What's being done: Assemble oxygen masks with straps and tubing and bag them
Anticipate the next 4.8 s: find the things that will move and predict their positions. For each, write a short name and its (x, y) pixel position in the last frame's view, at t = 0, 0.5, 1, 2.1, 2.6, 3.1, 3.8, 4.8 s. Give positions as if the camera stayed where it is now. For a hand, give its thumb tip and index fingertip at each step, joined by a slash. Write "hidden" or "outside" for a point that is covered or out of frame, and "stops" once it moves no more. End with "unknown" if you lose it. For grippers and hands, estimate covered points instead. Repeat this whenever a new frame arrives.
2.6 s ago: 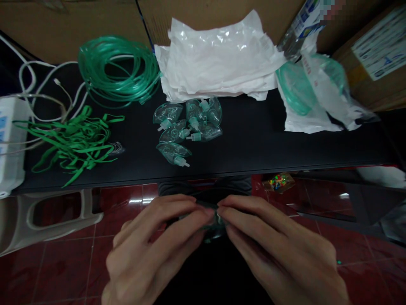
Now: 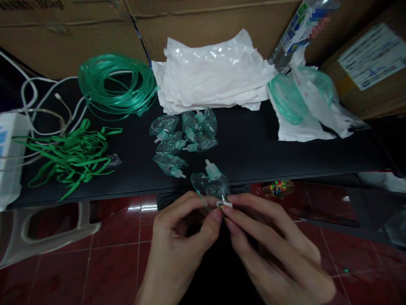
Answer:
clear green oxygen mask: (211, 186) (208, 191) (208, 193) (202, 197) (205, 202) (210, 204) (213, 206) (218, 209)
small metal nose clip: (224, 204) (223, 211) (222, 212) (218, 218) (217, 226) (220, 229) (223, 230) (227, 238)
left hand: (217, 208)/(227, 210) (220, 213)/(237, 206) (215, 214)/(229, 212) (203, 212)/(209, 218) (208, 223)/(213, 238) (212, 223)/(219, 237) (217, 228)/(225, 251) (222, 228)/(229, 257)
right hand: (234, 221)/(221, 214) (231, 212)/(227, 211) (226, 209)/(227, 216) (220, 220)/(220, 209) (223, 235)/(229, 221) (223, 233)/(230, 230) (225, 235)/(230, 239) (230, 248)/(245, 242)

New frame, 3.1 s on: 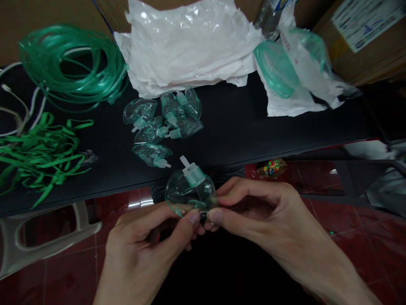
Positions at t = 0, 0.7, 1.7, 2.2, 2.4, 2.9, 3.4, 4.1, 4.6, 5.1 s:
clear green oxygen mask: (192, 191) (195, 193) (201, 196) (199, 211) (201, 216) (199, 215) (202, 222) (195, 238) (200, 206) (202, 204)
small metal nose clip: (204, 217) (207, 217) (211, 226) (217, 242) (218, 249) (218, 248) (222, 263) (223, 245) (223, 233) (224, 229)
left hand: (197, 211)/(205, 225) (202, 216)/(211, 238) (207, 215)/(214, 244) (212, 231)/(223, 257) (213, 232)/(216, 266) (215, 225)/(214, 262) (207, 253)/(213, 278) (222, 240)/(202, 262) (209, 220)/(226, 247) (211, 219)/(227, 247)
right hand: (203, 222)/(213, 217) (205, 224)/(213, 227) (213, 236)/(229, 228) (218, 244)/(225, 246) (217, 258)/(221, 259) (223, 245)/(222, 253) (225, 260)/(234, 270) unknown

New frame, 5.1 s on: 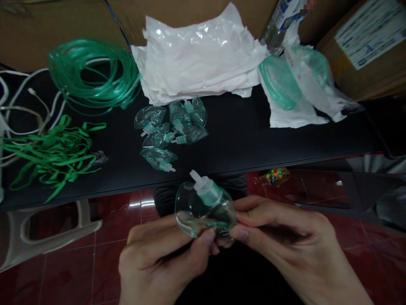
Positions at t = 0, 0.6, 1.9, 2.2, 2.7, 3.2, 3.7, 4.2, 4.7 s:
clear green oxygen mask: (204, 209) (202, 210) (199, 185) (199, 186) (199, 193) (202, 203) (202, 204) (199, 192) (198, 192)
small metal nose clip: (224, 234) (220, 228) (209, 205) (210, 205) (212, 209) (215, 226) (218, 229) (210, 217) (211, 216)
left hand: (212, 224)/(226, 251) (209, 226)/(224, 232) (202, 209)/(206, 219) (204, 210)/(208, 219) (208, 215)/(213, 223) (206, 224)/(217, 226) (212, 223)/(222, 229) (205, 217)/(207, 216) (203, 214)/(212, 219)
right hand: (222, 241)/(227, 238) (220, 226)/(224, 225) (214, 211)/(222, 209) (214, 209)/(220, 210) (216, 213)/(220, 217) (216, 225)/(223, 225) (219, 229)/(220, 229) (216, 219)/(219, 221) (216, 217)/(223, 219)

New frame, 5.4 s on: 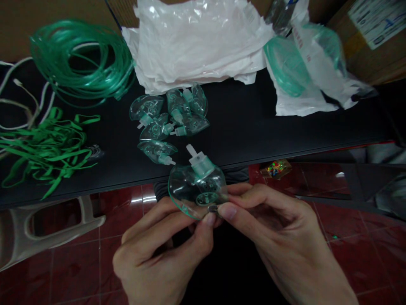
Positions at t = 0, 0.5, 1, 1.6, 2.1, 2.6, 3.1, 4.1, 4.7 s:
clear green oxygen mask: (197, 187) (199, 192) (200, 189) (194, 170) (209, 170) (201, 170) (209, 173) (210, 166) (216, 156)
small metal nose clip: (213, 208) (215, 212) (214, 215) (210, 196) (218, 208) (211, 204) hidden hidden hidden
left hand: (206, 210)/(210, 218) (210, 213)/(221, 218) (209, 217)/(210, 229) (199, 180)/(209, 199) (208, 186)/(218, 186) (194, 189)/(201, 187) (236, 229)/(221, 204) (217, 196)/(215, 183) (221, 174)/(226, 179)
right hand: (216, 210)/(226, 212) (217, 212)/(231, 214) (219, 215)/(231, 218) (218, 192)/(215, 178) (226, 198)/(217, 197) (220, 190)/(215, 188) (221, 200)/(215, 195) (215, 190)/(210, 186) (233, 176)/(222, 175)

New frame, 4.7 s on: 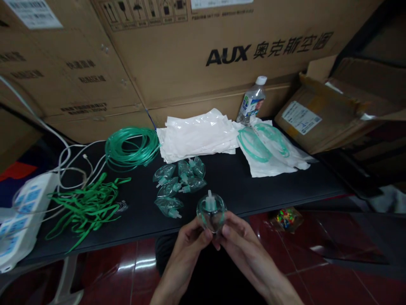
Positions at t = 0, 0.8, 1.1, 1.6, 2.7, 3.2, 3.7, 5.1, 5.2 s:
clear green oxygen mask: (211, 213) (227, 186) (227, 186) (227, 187) (269, 178) (282, 182) (275, 200) (254, 200) (258, 201)
coiled green oxygen tube: hidden (132, 144) (131, 140) (18, 76) (233, 165) (236, 162) (232, 186) (238, 178) (238, 178)
left hand: (215, 227)/(220, 231) (143, 150)/(139, 147) (124, 136)/(122, 138) outside (231, 149)/(230, 160) (237, 180)/(242, 184) (238, 212)/(240, 196) (220, 183)/(212, 187) (221, 183)/(211, 185)
right hand: (221, 228)/(215, 227) (234, 188)/(226, 185) (233, 189)/(226, 184) (235, 190)/(225, 185) (281, 183)/(272, 178) (292, 190)/(280, 186) (278, 209)/(272, 202) (260, 205)/(254, 200) (264, 205)/(258, 201)

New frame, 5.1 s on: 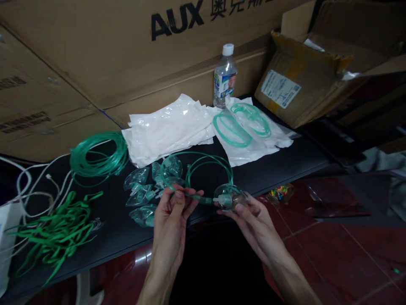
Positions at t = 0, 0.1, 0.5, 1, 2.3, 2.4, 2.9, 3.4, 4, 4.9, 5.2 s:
clear green oxygen mask: (229, 197) (232, 198) (232, 196) (234, 198) (233, 200) (231, 197) (225, 199) (222, 204) (228, 205) (227, 204) (229, 207)
left hand: (185, 189)/(182, 191) (187, 187)/(182, 189) (192, 187)/(187, 189) (201, 195)/(195, 191) (208, 204)/(202, 200) (207, 203)/(201, 198) (206, 201)/(203, 196) (208, 202)/(207, 203) (206, 213)/(212, 202) (206, 208)/(218, 210) (199, 201)/(215, 204)
right hand: (234, 202)/(229, 197) (238, 202)/(233, 198) (236, 202)/(235, 199) (231, 210)/(230, 200) (231, 212)/(243, 192) (231, 214)/(254, 182) (227, 211)/(218, 200) (221, 213)/(213, 202) (228, 212)/(221, 200) stops

